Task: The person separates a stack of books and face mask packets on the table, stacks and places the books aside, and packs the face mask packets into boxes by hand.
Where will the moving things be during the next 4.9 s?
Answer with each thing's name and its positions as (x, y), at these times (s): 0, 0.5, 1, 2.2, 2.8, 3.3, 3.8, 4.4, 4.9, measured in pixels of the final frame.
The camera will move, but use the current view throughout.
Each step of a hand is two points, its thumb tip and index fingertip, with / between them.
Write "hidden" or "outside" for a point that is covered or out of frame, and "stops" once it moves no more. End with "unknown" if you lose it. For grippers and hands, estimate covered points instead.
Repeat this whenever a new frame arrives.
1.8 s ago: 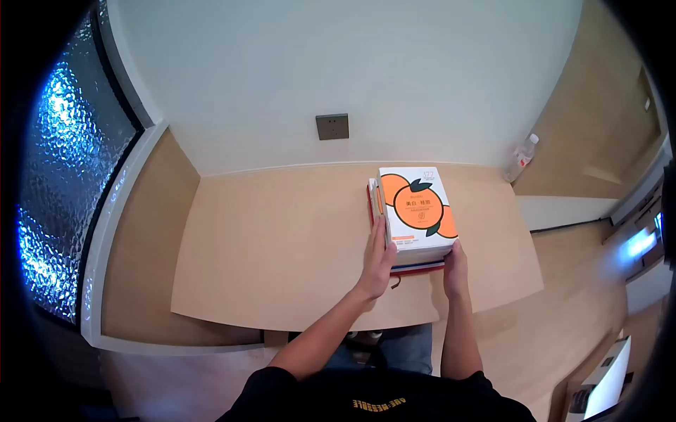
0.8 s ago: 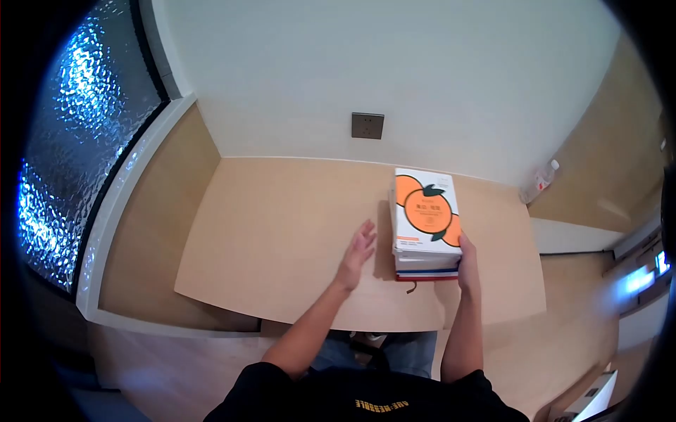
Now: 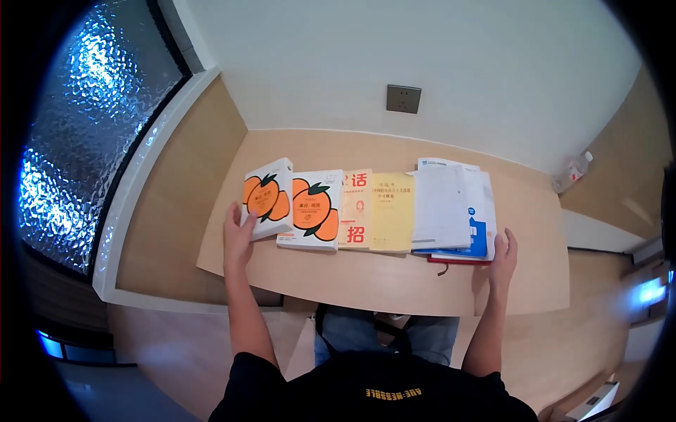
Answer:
white mask box with orange print: (267, 198) (246, 194) (246, 194) (246, 194) (270, 188) (285, 136) (301, 94) (492, 252) (551, 228)
white mask box with orange print: (313, 209) (304, 195) (289, 192) (289, 192) (318, 198) (535, 175) (559, 145) (547, 254) (605, 268)
yellow book: (392, 212) (392, 212) (371, 182) (366, 180) stops
plain white book: (439, 208) (439, 208) (413, 178) (419, 190) stops
blue and white spider book: (475, 224) (468, 216) (440, 195) stops
white book with blue cloud illustration: (489, 213) (483, 205) (460, 197) (498, 212) stops
red notebook: (459, 262) (453, 251) (452, 243) (502, 257) stops
left hand: (250, 211)/(235, 202) (317, 216)/(305, 200) (425, 238)/(409, 198) (226, 214)/(215, 219) (260, 212)/(259, 202) (245, 135)/(236, 133) (244, 75)/(239, 76) (447, 252)/(454, 249) (537, 235)/(527, 240)
right hand: (499, 236)/(505, 229) (467, 242)/(481, 226) (468, 221)/(472, 214) (378, 253)/(387, 228) (332, 207)/(340, 206) (580, 179)/(585, 165) (613, 143)/(612, 130) (550, 291)/(547, 286) (604, 307)/(603, 300)

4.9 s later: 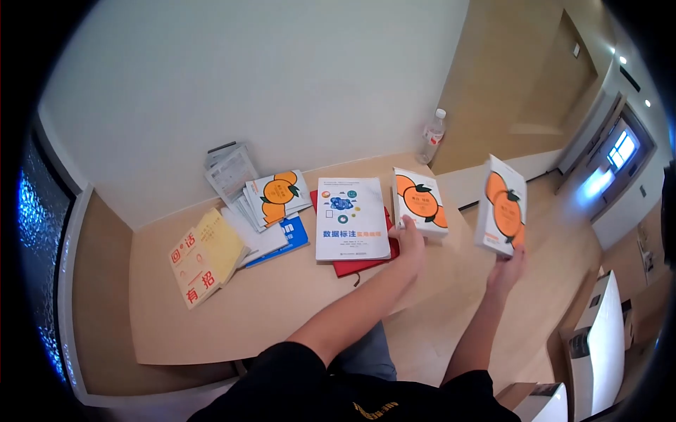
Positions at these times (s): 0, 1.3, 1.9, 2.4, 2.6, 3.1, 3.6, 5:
white mask box with orange print: (503, 208) (427, 192) stops
beige book with red characters: (193, 268) (193, 268) (193, 268) (157, 263) (151, 268) (145, 274) (145, 274) (199, 268)
yellow book: (223, 244) (223, 244) (223, 244) (179, 235) (168, 240) (144, 272) stops
blue and white spider book: (287, 235) (287, 235) (287, 235) (287, 235) (287, 235) (287, 235) (278, 237) (257, 237)
orange-print mask packet: hidden (255, 247) (230, 231) (220, 267) (216, 274) (208, 297) (224, 301) (245, 325)
orange-print mask packet: hidden hidden (233, 219) (206, 250) (198, 265) (198, 283) (214, 282) hidden
orange-print mask packet: hidden hidden hidden hidden hidden (171, 269) (190, 265) (190, 265)
orange-print mask packet: (280, 193) (276, 191) (278, 189) (243, 197) (254, 200) stops
orange-print mask packet: hidden hidden hidden hidden hidden (238, 292) (255, 294) (276, 314)
left hand: (406, 217)/(401, 225) (246, 273)/(238, 252) (268, 257)/(254, 232) (216, 272)/(200, 255) (210, 287)/(193, 272) (247, 318)/(224, 298) (256, 308)/(227, 289) (193, 298)/(187, 287)
right hand: (522, 244)/(518, 238) (262, 223)/(273, 200) (268, 200)/(289, 183) (220, 216)/(228, 198) (267, 207)/(282, 191) (215, 263)/(216, 241) (278, 250)/(293, 232) (243, 309)/(249, 282)

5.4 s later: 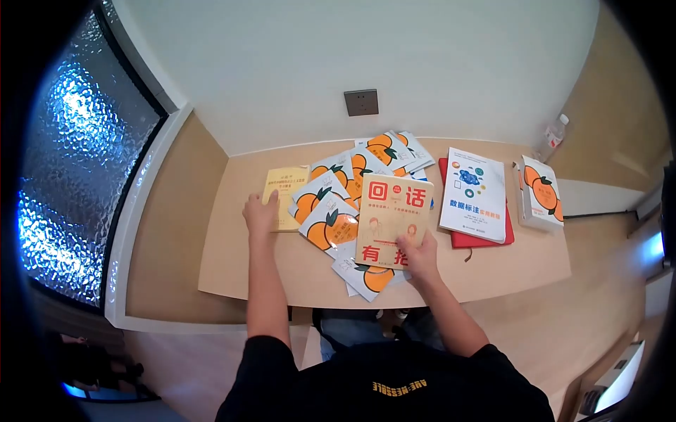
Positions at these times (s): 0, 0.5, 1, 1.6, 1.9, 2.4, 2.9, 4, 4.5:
beige book with red characters: (393, 222) (411, 242) (393, 229) (381, 241) (382, 236) (380, 232) (378, 240) (382, 243) (382, 233)
yellow book: (284, 195) (247, 201) (385, 204) (375, 214) (373, 210) (371, 202) (376, 211) (371, 220) (366, 212)
plain white book: (395, 192) (395, 192) (395, 192) (379, 199) (375, 192) (432, 124) (368, 199) (381, 208) (377, 198)
blue and white spider book: (411, 186) (411, 186) (411, 186) (411, 186) (411, 186) (411, 186) (411, 186) (385, 185) (410, 173)
left hand: (274, 194)/(260, 197) (241, 198)/(232, 196) (352, 245)/(361, 228) (378, 252)/(371, 239) (378, 250)/(371, 237) (373, 248)/(366, 239) (373, 253)/(346, 229) (370, 249)/(361, 235) (372, 248)/(358, 230)
right hand: (399, 237)/(402, 224) (413, 250)/(415, 236) (400, 234)/(412, 220) (391, 194)/(414, 190) (383, 181)/(395, 180) (459, 144)/(467, 134) (418, 226)/(407, 218) (407, 188)/(419, 189) (426, 168)/(426, 169)

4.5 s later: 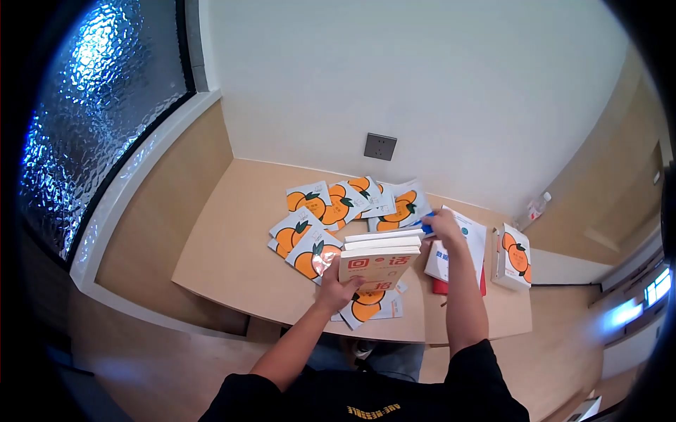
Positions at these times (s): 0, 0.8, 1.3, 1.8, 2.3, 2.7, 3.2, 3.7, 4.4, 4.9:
beige book with red characters: (376, 268) (373, 270) (366, 273) (338, 266) (361, 277) (367, 279) (365, 278) (361, 278) (381, 276) (385, 279)
yellow book: (382, 244) (380, 245) (367, 254) (336, 245) (364, 260) (369, 260) (367, 260) (363, 261) (380, 262) (385, 268)
plain white book: (382, 235) (379, 237) (366, 245) (367, 248) (368, 250) (368, 252) (366, 252) (362, 253) (380, 254) (385, 259)
blue and white spider book: (410, 219) (431, 213) (387, 230) (358, 228) (385, 240) (389, 238) (385, 241) (379, 243) (398, 240) (399, 248)
white book with blue cloud illustration: (465, 245) (465, 245) (465, 245) (476, 254) (463, 246) (422, 212) (397, 227) (390, 228) (402, 227) (402, 237)
red notebook: (444, 287) (444, 287) (444, 287) (444, 287) (444, 287) (444, 287) (444, 287) (467, 255) (443, 195) (413, 223)
left hand: (364, 279)/(354, 261) (359, 280)/(349, 257) (357, 284)/(346, 259) (335, 284)/(333, 257) (363, 284)/(355, 263) (365, 285)/(351, 259) (367, 281)/(350, 262) (360, 285)/(348, 265) (372, 282)/(351, 250) (378, 283)/(353, 243)
right hand: (423, 218)/(422, 219) (433, 243)/(434, 242) (439, 262)/(409, 244) (460, 265)/(481, 270) (472, 256)/(483, 248) (444, 227)/(436, 219) (432, 241)/(415, 241) (457, 266)/(477, 265) (463, 222)/(463, 213) (433, 247)/(422, 233)

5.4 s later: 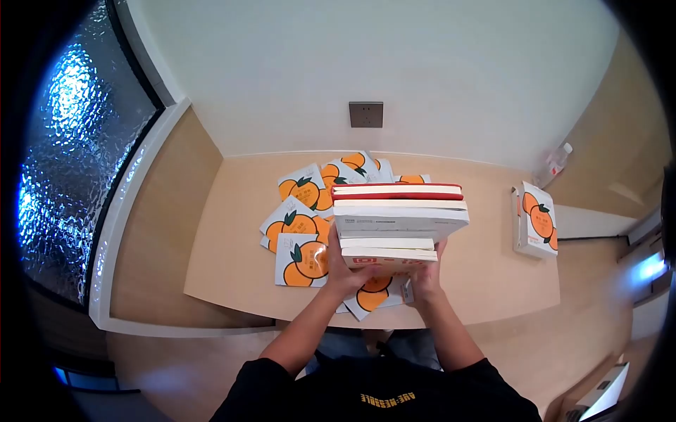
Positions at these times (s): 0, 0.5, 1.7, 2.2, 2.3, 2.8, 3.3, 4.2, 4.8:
right hand: (431, 272)/(435, 221) (413, 267)/(424, 229) (408, 273)/(425, 233) (423, 252)/(425, 228) (423, 250)/(426, 226) (416, 251)/(424, 229) (410, 254)/(420, 229) (415, 251)/(423, 228) (417, 252)/(420, 231)

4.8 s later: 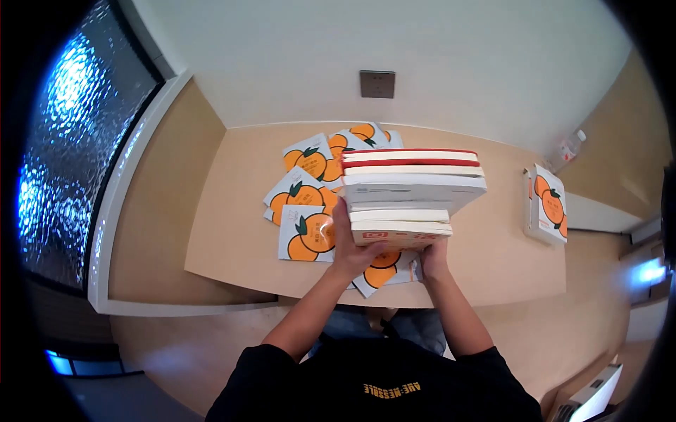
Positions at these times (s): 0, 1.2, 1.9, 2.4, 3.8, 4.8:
plain white book: (399, 206) (411, 198) (407, 203) (405, 204) (401, 206) (399, 206)
blue and white spider book: (413, 188) (425, 179) (422, 183) (420, 185) (414, 186) (412, 187)
white book with blue cloud illustration: (413, 171) (425, 162) (421, 167) (419, 169) (413, 170) (413, 171)
left hand: (387, 242)/(344, 198) (389, 249)/(358, 199) (388, 249)/(357, 202) (388, 247)/(358, 203) (386, 253)/(360, 211) (386, 253)/(360, 213)
right hand: (428, 227)/(431, 206) (427, 228)/(433, 210) (432, 228)/(430, 211) (404, 252)/(420, 213) (404, 250)/(423, 208) (405, 250)/(424, 205)

